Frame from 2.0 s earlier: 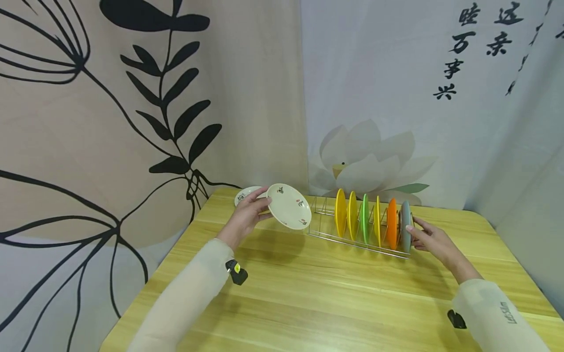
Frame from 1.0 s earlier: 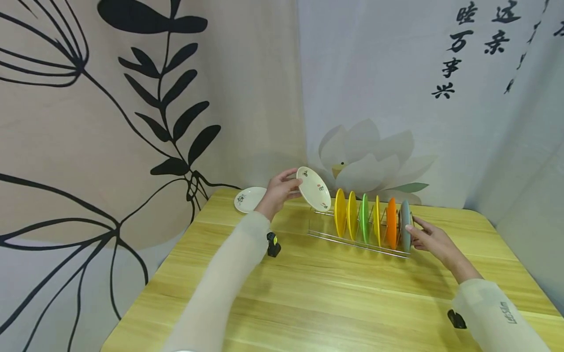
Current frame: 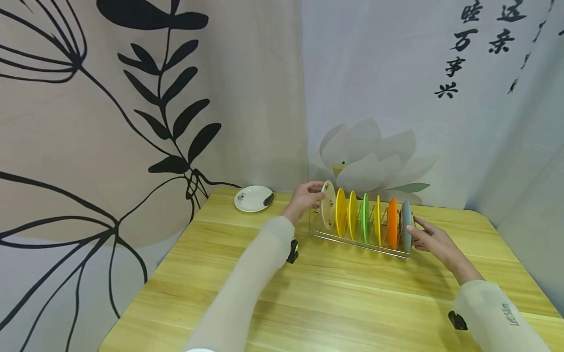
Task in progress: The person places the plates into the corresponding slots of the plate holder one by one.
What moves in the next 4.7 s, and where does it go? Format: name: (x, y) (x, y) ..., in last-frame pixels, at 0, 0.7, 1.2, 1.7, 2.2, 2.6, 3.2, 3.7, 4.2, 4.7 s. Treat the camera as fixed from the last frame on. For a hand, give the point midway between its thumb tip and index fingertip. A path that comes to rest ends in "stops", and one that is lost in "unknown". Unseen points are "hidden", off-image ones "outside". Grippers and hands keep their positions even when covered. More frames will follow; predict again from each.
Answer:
left hand: (320, 188) (289, 186) (243, 196) (235, 204) (236, 205) (235, 204) (240, 204) (237, 206) stops

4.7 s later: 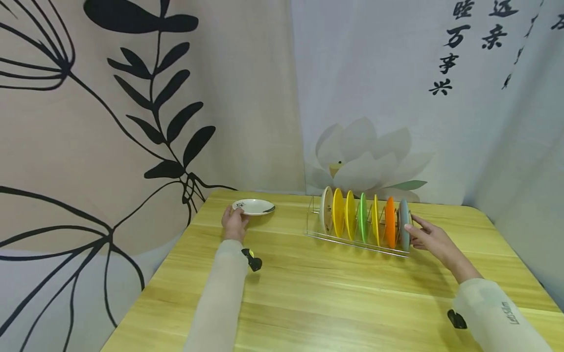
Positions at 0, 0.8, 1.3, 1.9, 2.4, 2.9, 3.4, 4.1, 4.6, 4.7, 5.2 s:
white plate with black patch: (254, 207) (255, 202) (269, 190) (289, 185) (301, 189) (313, 198) (315, 208) (313, 205) stops
left hand: (231, 208) (234, 199) (247, 186) (267, 178) (281, 179) (301, 187) (300, 194) (298, 212) (313, 222) stops
right hand: (404, 219) (404, 220) (404, 219) (404, 219) (404, 219) (404, 219) (404, 220) (400, 227) (395, 234) (396, 233) (398, 226)

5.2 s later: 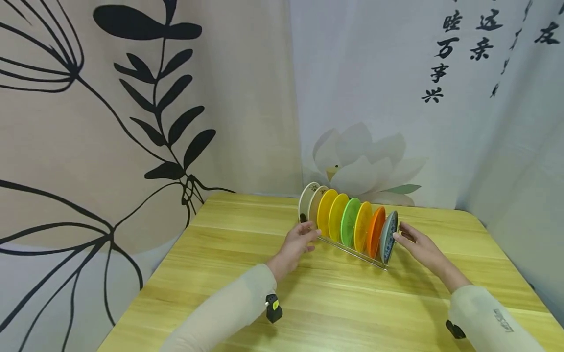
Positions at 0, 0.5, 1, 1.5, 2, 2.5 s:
cream plate with small flower prints: (317, 206) (313, 202) (312, 193) (317, 187) (319, 186) (322, 187)
white plate with black patch: (308, 203) (306, 199) (308, 189) (315, 181) (319, 180) (322, 181)
wire plate rack with colorful plates: (348, 227) (343, 228) (334, 227) (326, 226) stops
left hand: (311, 227) (312, 233) (314, 243) (307, 245) (297, 244) (294, 244)
right hand: (392, 228) (386, 236) (369, 250) (347, 259) (332, 266) (331, 266)

